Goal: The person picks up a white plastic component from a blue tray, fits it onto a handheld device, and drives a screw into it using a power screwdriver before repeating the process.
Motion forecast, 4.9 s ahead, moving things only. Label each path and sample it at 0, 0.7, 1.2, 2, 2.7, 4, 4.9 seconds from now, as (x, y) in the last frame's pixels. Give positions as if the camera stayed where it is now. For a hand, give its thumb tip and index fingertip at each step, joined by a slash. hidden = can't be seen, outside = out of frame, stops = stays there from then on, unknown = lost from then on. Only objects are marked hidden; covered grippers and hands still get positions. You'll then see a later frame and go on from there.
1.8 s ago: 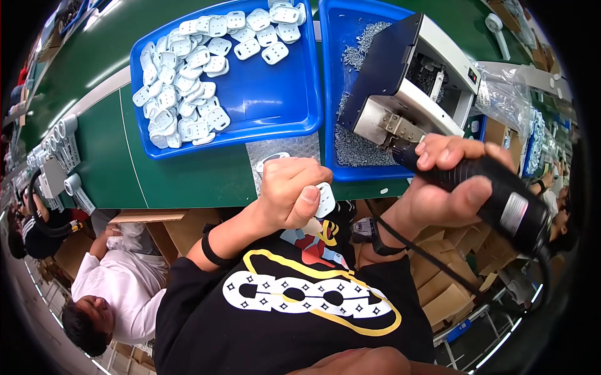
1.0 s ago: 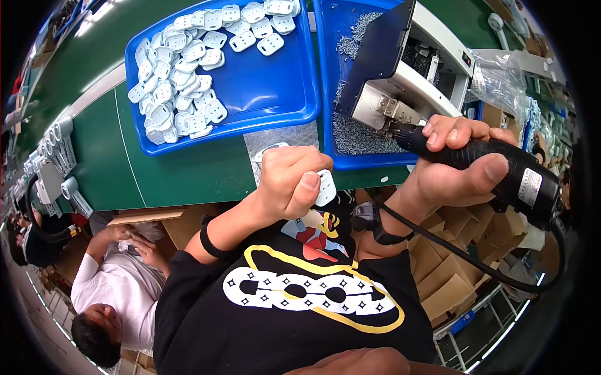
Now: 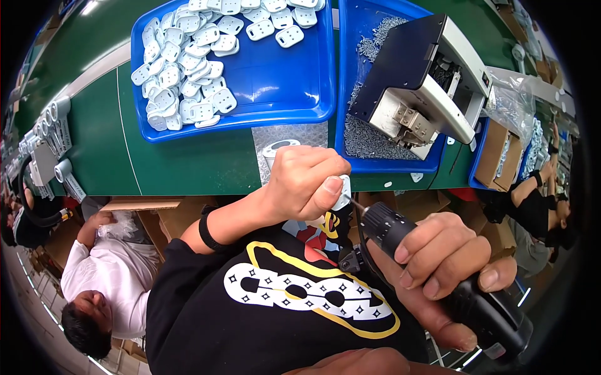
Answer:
black power screwdriver: (446, 279) (493, 208) (494, 187) (501, 144) (500, 202) (484, 272) (385, 161)
white handheld fan body: (308, 171) (314, 174) (314, 174) (322, 180) hidden (352, 192) outside
right hand: (453, 361)/(496, 278) (520, 227)/(516, 156) (521, 213)/(511, 150) (526, 131)/(501, 96) (525, 235)/(508, 154) (424, 311)/(470, 240) (365, 154)/(396, 150)

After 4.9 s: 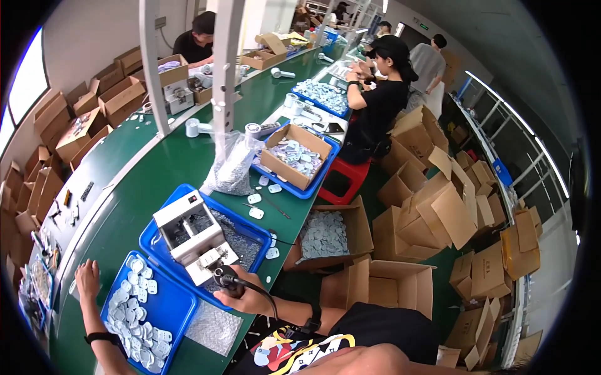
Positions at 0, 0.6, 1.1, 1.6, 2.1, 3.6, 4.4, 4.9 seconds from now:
black power screwdriver: (228, 281) (155, 276) (133, 276) (185, 302) (235, 266) (215, 240) (215, 279) (205, 275)
white handheld fan body: (75, 287) (80, 299) (80, 299) (80, 299) (80, 299) hidden hidden hidden
white handheld fan body: hidden hidden hidden (145, 370) (203, 322) stops
white plastic end cap: hidden hidden hidden (197, 343) (228, 315) (232, 310) stops
left hand: (95, 261)/(92, 263) outside unknown
right hand: (218, 291)/(224, 272) (172, 294)/(160, 272) (151, 283)/(136, 267) (189, 342)/(183, 316) (218, 290)/(220, 258) (205, 238)/(207, 214) (211, 275)/(203, 246) (209, 263)/(181, 247)

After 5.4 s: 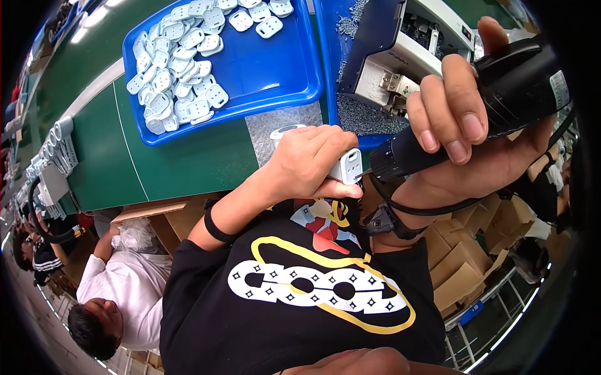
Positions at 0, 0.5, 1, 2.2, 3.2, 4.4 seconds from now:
black power screwdriver: (474, 112) (476, 134) (475, 216) (470, 146) (462, 227) (427, 175)
white handheld fan body: (319, 152) (316, 151) (319, 150) (322, 150) (320, 150) (240, 182)
white plastic end cap: (352, 166) (351, 166) (352, 168) (354, 169) (352, 172) (294, 250)
left hand: (362, 194)/(352, 145) (361, 194)/(351, 146) (361, 201)/(352, 147) (363, 200)/(355, 147) (362, 203)/(354, 149) (311, 288)/(304, 166)
right hand: (549, 116)/(479, 6) (561, 147)/(510, 70) (523, 257)/(521, 221) (550, 172)/(507, 85) (485, 261)/(515, 244) (400, 172)/(428, 136)

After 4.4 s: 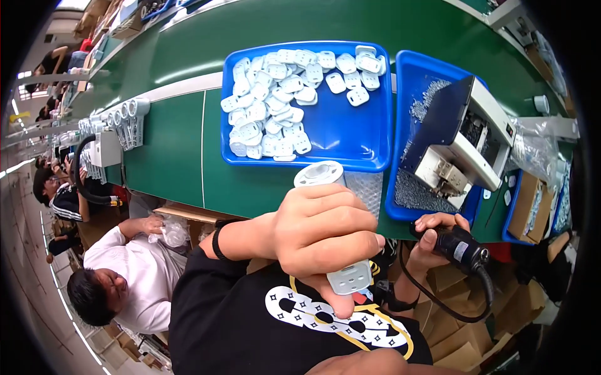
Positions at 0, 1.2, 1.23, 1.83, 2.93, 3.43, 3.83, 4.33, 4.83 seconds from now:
black power screwdriver: (453, 246) (384, 122) (387, 136) (423, 212) (469, 245) (468, 243) (464, 250) (499, 225) (490, 240)
white handheld fan body: (331, 220) (241, 3) stops
white handheld fan body: (139, 119) (140, 137) (141, 146) (355, 208) (358, 198) (361, 197) stops
white plastic end cap: hidden (353, 149) (351, 161) (378, 224) (385, 224) (386, 223) (387, 225) (387, 219) (385, 224)
left hand: (351, 309)/(374, 220) (151, 138)/(135, 129) (153, 141)/(133, 136) (382, 242)/(386, 207) (392, 254)/(394, 202) (390, 259)/(394, 202) (388, 262)/(395, 204) (392, 253)/(395, 200) (388, 258)/(393, 204)
right hand: (432, 240)/(460, 214) (356, 141)/(370, 120) (356, 152)/(370, 128) (388, 225)/(416, 200) (489, 280)/(518, 217) (480, 287)/(522, 223) (467, 286)/(506, 241) (493, 206)/(516, 191) (485, 201)/(513, 192)

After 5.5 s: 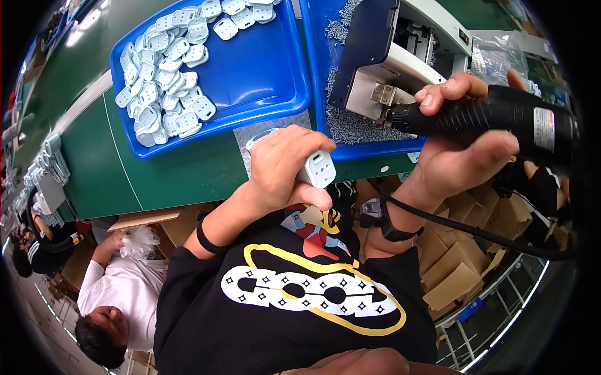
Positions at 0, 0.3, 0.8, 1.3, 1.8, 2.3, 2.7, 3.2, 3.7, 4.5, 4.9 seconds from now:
black power screwdriver: (488, 117) (490, 89) (492, 99) (495, 151) (505, 226) (501, 220) (494, 178) (474, 251) (478, 231) (483, 234) (477, 237)
white handheld fan body: (289, 157) (286, 151) (280, 136) (282, 130) (280, 136) (285, 147) (282, 151) (283, 152) (286, 153) (257, 131) (293, 110)
white plastic end cap: (320, 169) (319, 166) (316, 159) (316, 155) (313, 161) (316, 165) (314, 170) (316, 168) (319, 170) (309, 171) (360, 181)
left hand: (336, 213)/(326, 144) (336, 211)/(326, 142) (333, 193)/(321, 132) (331, 178)/(320, 130) (329, 190)/(318, 133) (333, 202)/(323, 139) (332, 208)/(322, 142) (333, 209)/(323, 143) (336, 214)/(327, 147) (323, 195)/(309, 137) (376, 229)/(380, 146)
right hand: (510, 122)/(493, 66) (538, 94)/(487, 44) (528, 110)/(478, 43) (504, 158)/(478, 83) (526, 269)/(522, 151) (509, 320)/(542, 180) (518, 266)/(520, 127) (506, 339)/(537, 241) (507, 315)/(518, 204) (476, 283)/(458, 197) (491, 274)/(497, 218)

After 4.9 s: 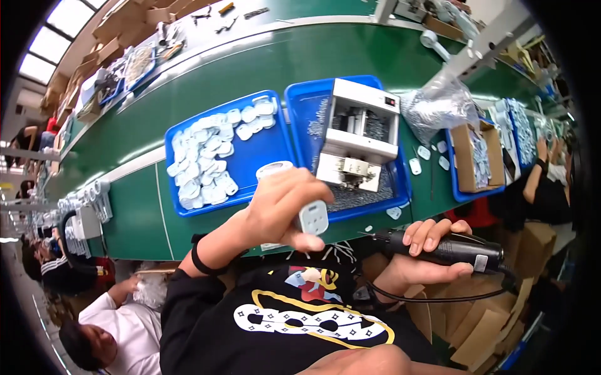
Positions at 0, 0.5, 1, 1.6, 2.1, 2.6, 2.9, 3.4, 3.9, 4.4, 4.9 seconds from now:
black power screwdriver: (441, 248) (392, 213) (243, 130) (254, 125) (290, 199) (401, 217) (391, 167) (342, 213) (349, 231) (387, 237) (353, 227)
white handheld fan body: (292, 193) (264, 158) (182, 81) (230, 58) (230, 58) hidden hidden hidden hidden hidden hidden
white handheld fan body: (103, 199) (103, 199) (103, 199) (104, 206) (201, 230) (280, 220) (284, 219) (288, 220) stops
white plastic end cap: (315, 217) (246, 150) hidden hidden hidden hidden hidden hidden hidden hidden hidden
white plastic end cap: hidden hidden hidden (241, 145) (254, 239) (299, 229) (303, 230) (307, 230) (304, 229) (312, 226) (313, 227)
left hand: (333, 251)/(325, 195) (258, 160)/(256, 132) (199, 73)/(194, 65) (117, 215)/(100, 210) (222, 255)/(207, 216) (300, 223)/(306, 218) (296, 218)/(308, 219) (298, 217)/(311, 220) (297, 218)/(310, 221) (303, 216)/(312, 220) (305, 214)/(312, 218)
right hand: (471, 276)/(457, 226) (368, 207)/(389, 188) (248, 155)/(253, 128) (238, 143)/(244, 117) (251, 233)/(266, 199) (362, 209)/(390, 179) (374, 164)/(394, 140) (352, 246)/(369, 178) (364, 256)/(388, 205) (420, 236)/(430, 187) (362, 256)/(383, 193)

